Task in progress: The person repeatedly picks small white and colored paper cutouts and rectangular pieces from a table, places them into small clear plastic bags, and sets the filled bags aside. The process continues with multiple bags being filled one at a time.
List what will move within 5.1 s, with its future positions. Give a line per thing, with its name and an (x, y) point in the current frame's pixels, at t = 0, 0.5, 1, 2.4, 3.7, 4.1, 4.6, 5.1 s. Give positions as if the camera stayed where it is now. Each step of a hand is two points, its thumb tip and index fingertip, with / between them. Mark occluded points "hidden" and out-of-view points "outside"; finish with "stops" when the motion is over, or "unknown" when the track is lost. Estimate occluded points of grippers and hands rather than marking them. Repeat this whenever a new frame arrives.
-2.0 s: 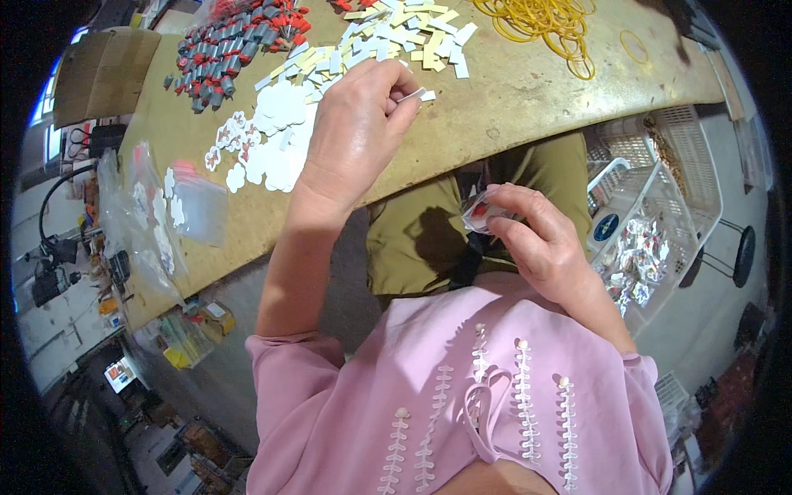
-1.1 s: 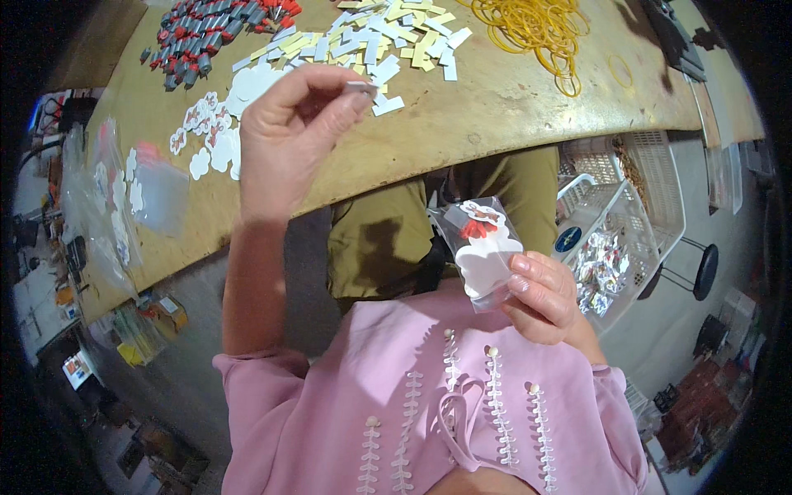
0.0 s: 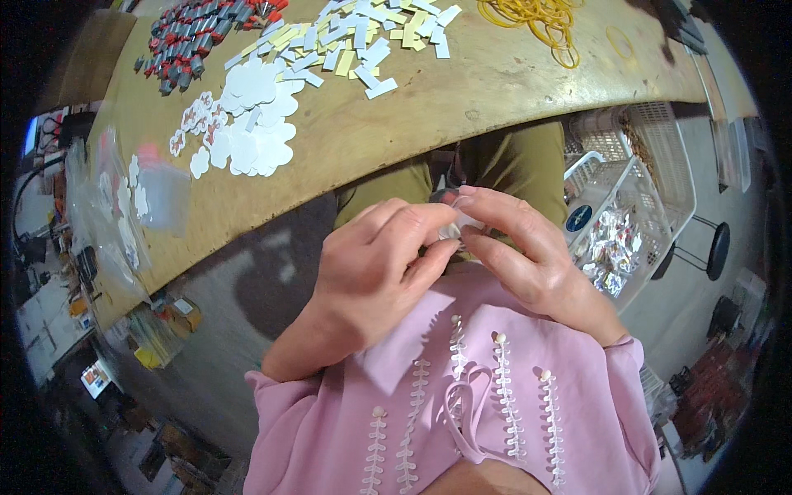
clear plastic bag with cutouts and red parts: (455, 220) (463, 215) (495, 202) (441, 232) (441, 208) (452, 207) (457, 209) (451, 216)
left hand: (440, 241)/(447, 222) (482, 143)/(494, 117) (513, 127)/(507, 106) (525, 45)/(531, 35) (413, 240)/(423, 228) (442, 236)/(445, 190) (426, 211)/(434, 204) (455, 207)/(450, 200)
right hand: (470, 249)/(477, 236) (477, 247)/(488, 234) (512, 229)/(517, 214) (456, 258)/(455, 246) (457, 246)/(451, 234) (479, 220)/(477, 210) (491, 197)/(485, 192) (472, 205)/(473, 197)

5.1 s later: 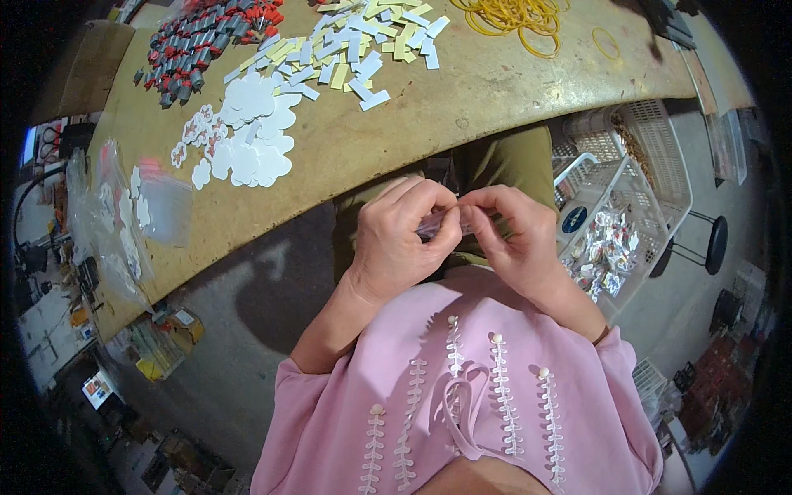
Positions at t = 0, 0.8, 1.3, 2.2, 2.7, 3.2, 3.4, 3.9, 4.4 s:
clear plastic bag with cutouts and red parts: (445, 222) (599, 178) hidden hidden hidden hidden hidden hidden hidden
small clear zip bag: hidden hidden (176, 195) (219, 229) (408, 235) (434, 201) (431, 207) (419, 231) (413, 242)
left hand: (449, 212)/(444, 206) (320, 200)/(316, 203) (187, 201)/(185, 213) (222, 220)/(213, 228) (386, 221)/(381, 223) (428, 224)/(419, 224) (415, 211)/(414, 204) (407, 264)/(405, 257) (283, 112)/(256, 90)
right hand: (466, 210)/(467, 202) (638, 170)/(634, 170) (606, 177)/(601, 170) (487, 193)/(486, 190) (429, 233)/(434, 246) (431, 214)/(445, 227) (436, 217)/(448, 230) (448, 257)/(432, 241) (449, 250)/(428, 241)

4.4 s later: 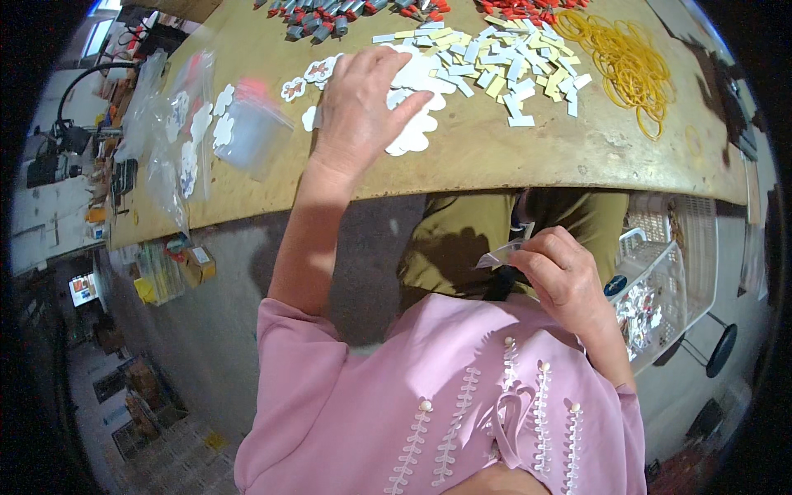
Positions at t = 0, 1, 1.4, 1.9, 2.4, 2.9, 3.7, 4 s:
small clear zip bag: (500, 255) (512, 248) (513, 223) (508, 242) (496, 252) (482, 285) (479, 296) (498, 293)
large purple and white paper cutout: hidden (404, 59) (448, 97) (507, 215) (500, 240) (493, 261) hidden hidden
left hand: (423, 94)/(404, 62) (406, 67)/(398, 61) (417, 112)/(406, 97) (475, 214)/(475, 202) (475, 252)/(478, 245) (483, 265)/(497, 231) (488, 298)/(483, 282) (492, 294)/(487, 281)
right hand: (527, 272)/(516, 258) (531, 265)/(527, 250) (529, 253)/(526, 235) (522, 259)/(511, 242) (500, 277)/(491, 261) (507, 262)/(508, 254) (512, 289)/(509, 283) (513, 292)/(514, 284)

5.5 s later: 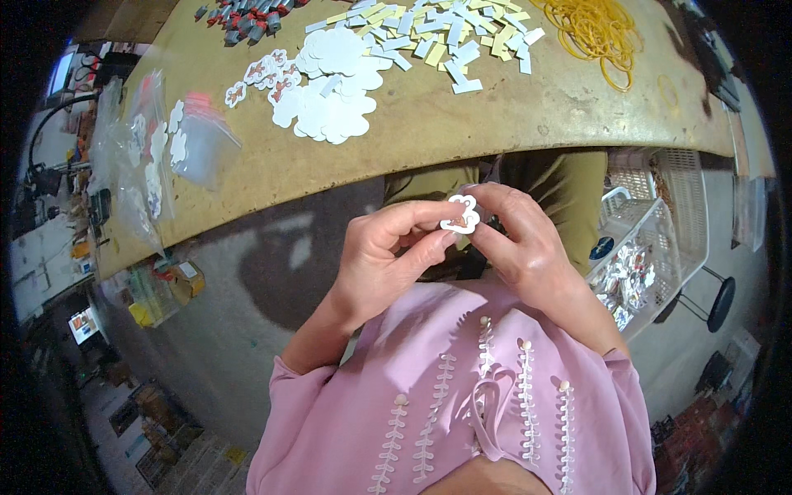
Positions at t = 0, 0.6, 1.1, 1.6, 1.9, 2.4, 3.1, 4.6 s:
small clear zip bag: (480, 213) (460, 235) (481, 218) (490, 207) (500, 195) (492, 199) (485, 210) (499, 192)
white rectangular piece: (467, 87) (467, 87) (467, 87) (467, 87) (458, 101) (490, 198) hidden hidden
small gray and red part: hidden hidden hidden hidden hidden hidden (272, 21) (498, 189)
left hand: (444, 236)/(457, 205) (438, 245)/(443, 233) (442, 81)/(449, 70) (452, 93)/(444, 81) (450, 107)/(443, 95) (474, 208)/(491, 188) (295, 26)/(282, 20) outside
right hand: (476, 246)/(469, 219) (468, 259)/(464, 239) (498, 243)/(494, 227) (507, 235)/(503, 218) (516, 227)/(513, 206) (498, 229)/(503, 208) (507, 234)/(490, 216) (513, 218)/(502, 201)

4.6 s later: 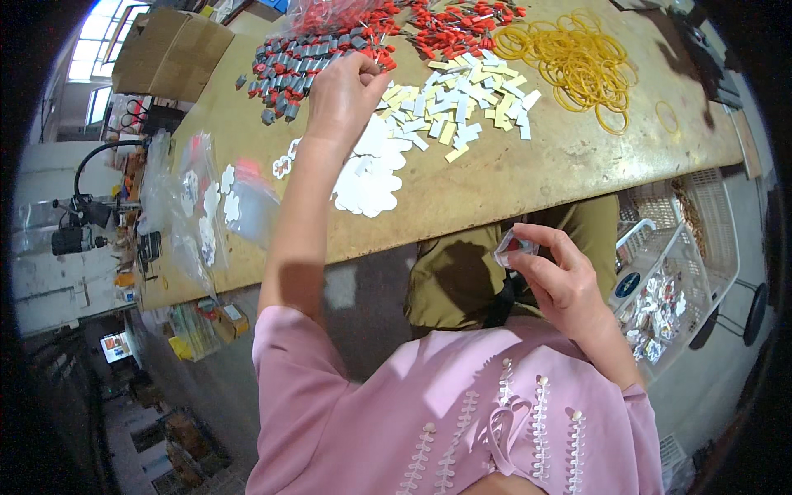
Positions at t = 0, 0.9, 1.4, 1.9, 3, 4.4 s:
small clear zip bag: (514, 249) (528, 251) (534, 251) (546, 242) (517, 259) (520, 270)
small red plastic pin: (376, 69) (530, 237) hidden hidden hidden hidden
yellow rubber band: hidden hidden (564, 97) (537, 110) hidden hidden
left hand: (386, 76)/(375, 75) (519, 229)/(527, 221) (559, 105)/(553, 96) (526, 86)/(524, 87) (498, 283)/(507, 238) (504, 263)/(510, 254)
right hand: (528, 271)/(515, 257) (527, 272)/(526, 254) (537, 270)/(537, 258) (555, 265)/(554, 252) (529, 275)/(528, 267) (538, 255)/(533, 253)

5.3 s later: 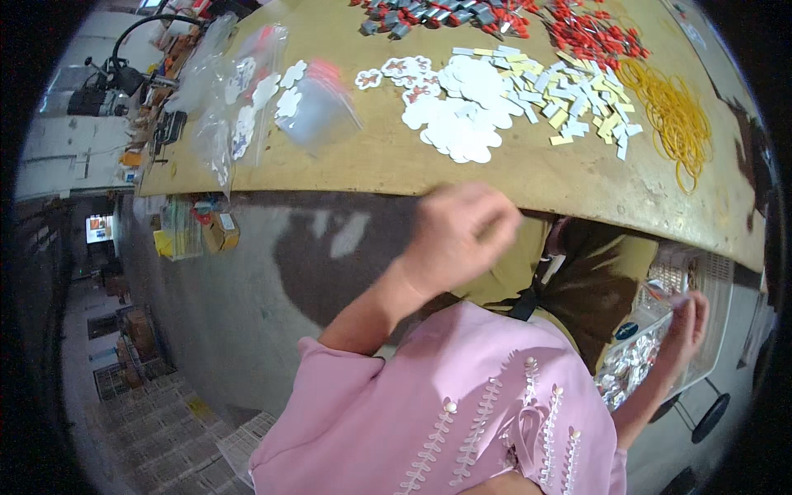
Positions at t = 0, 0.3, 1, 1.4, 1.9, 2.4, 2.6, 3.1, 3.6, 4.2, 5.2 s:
small clear zip bag: hidden (322, 103) (512, 239) (536, 248) (559, 246) (561, 257) (538, 281) (529, 282) (539, 260) (513, 270) (517, 265)
small red and white paper cutout: hidden hidden hidden hidden hidden hidden hidden (419, 128) (413, 105) hidden hidden
left hand: (499, 214)/(496, 210) (349, 126)/(332, 109) (501, 250)/(513, 243) (537, 263)/(539, 249) (544, 255)/(542, 254) (538, 286)/(537, 278) (519, 296)/(522, 288) (433, 149)/(437, 125) (401, 119)/(403, 106) (503, 260)/(524, 256) (472, 113)/(463, 74)
right hand: (687, 303)/(687, 295) (677, 343)/(678, 348) (526, 253)/(526, 261) (554, 267)/(551, 279) (555, 262)/(556, 282) (571, 274)/(573, 271) (548, 309)/(546, 287) (549, 304)/(544, 286) (554, 284)/(553, 267) (538, 285)/(533, 268) (539, 285)/(538, 271)

